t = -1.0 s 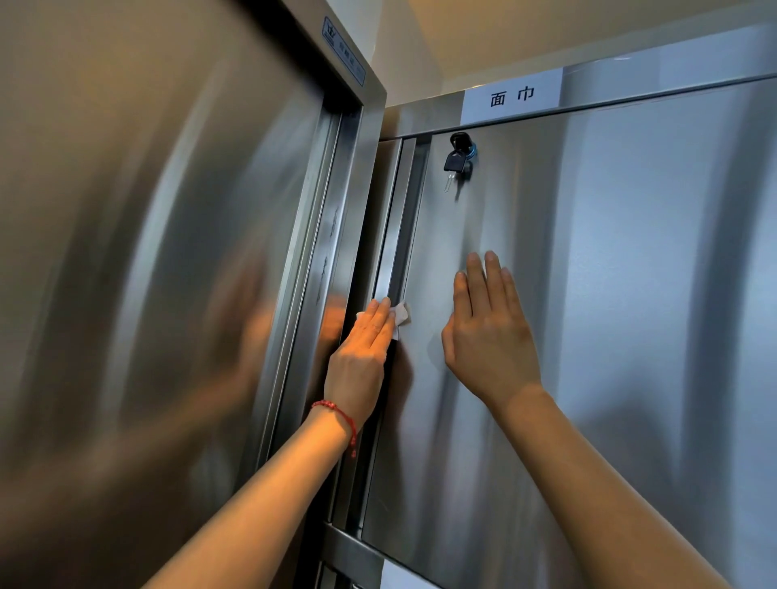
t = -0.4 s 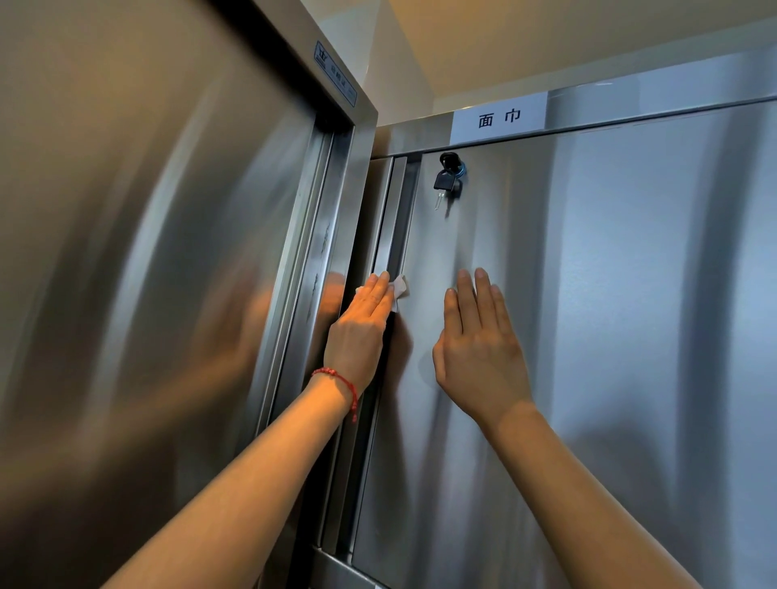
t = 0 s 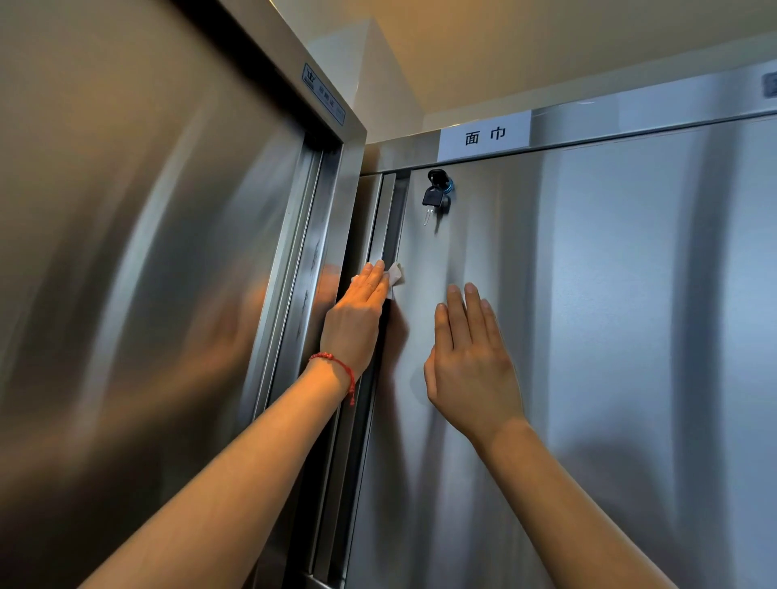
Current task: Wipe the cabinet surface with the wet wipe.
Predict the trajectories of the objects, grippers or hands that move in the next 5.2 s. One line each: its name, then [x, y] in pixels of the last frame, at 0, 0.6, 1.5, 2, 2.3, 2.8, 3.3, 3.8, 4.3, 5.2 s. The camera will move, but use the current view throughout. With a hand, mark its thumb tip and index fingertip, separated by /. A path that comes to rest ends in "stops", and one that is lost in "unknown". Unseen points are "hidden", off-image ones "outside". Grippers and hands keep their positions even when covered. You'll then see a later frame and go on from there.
white wet wipe: [393, 274] [400, 236] [403, 214] [403, 255] [413, 330] [434, 404] [435, 492] outside outside hidden
left hand: [363, 309]/[380, 280] [373, 258]/[390, 219] [377, 234]/[397, 192] [366, 291]/[386, 262] [372, 347]/[394, 330] [401, 418]/[415, 399] [376, 539]/[409, 495] outside outside unknown
right hand: [440, 348]/[453, 307] [438, 352]/[452, 307] [437, 357]/[451, 311] [445, 348]/[451, 312] [455, 388]/[457, 351] [487, 467]/[487, 418] [483, 573]/[493, 509] outside outside unknown

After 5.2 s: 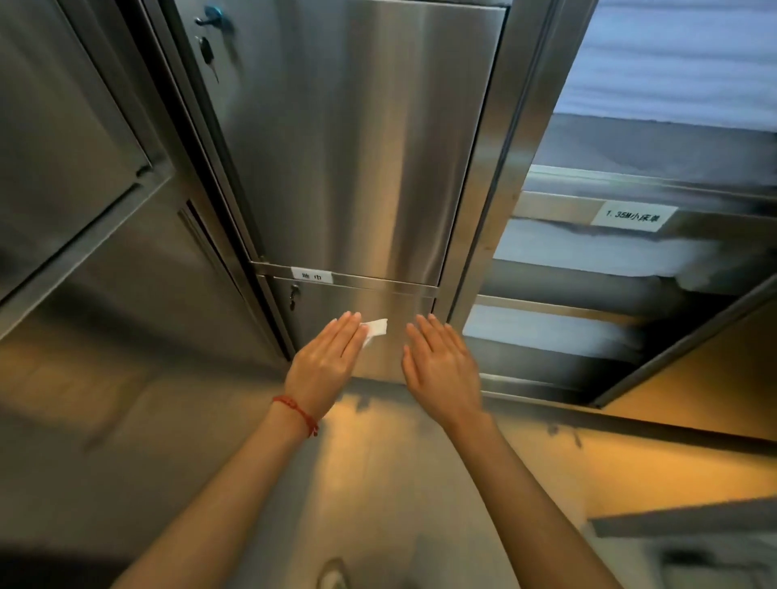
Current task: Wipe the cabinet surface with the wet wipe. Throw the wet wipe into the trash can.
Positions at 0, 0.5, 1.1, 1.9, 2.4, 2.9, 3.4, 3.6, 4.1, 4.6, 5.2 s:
white wet wipe: [374, 329] [426, 409] [470, 472] outside outside outside outside outside outside outside outside
left hand: [343, 333]/[361, 322] [394, 412]/[409, 400] [424, 489]/[452, 467] outside outside outside outside outside outside outside outside
right hand: [409, 356]/[415, 332] [455, 414]/[457, 388] [488, 498]/[499, 475] outside outside outside outside outside outside outside outside

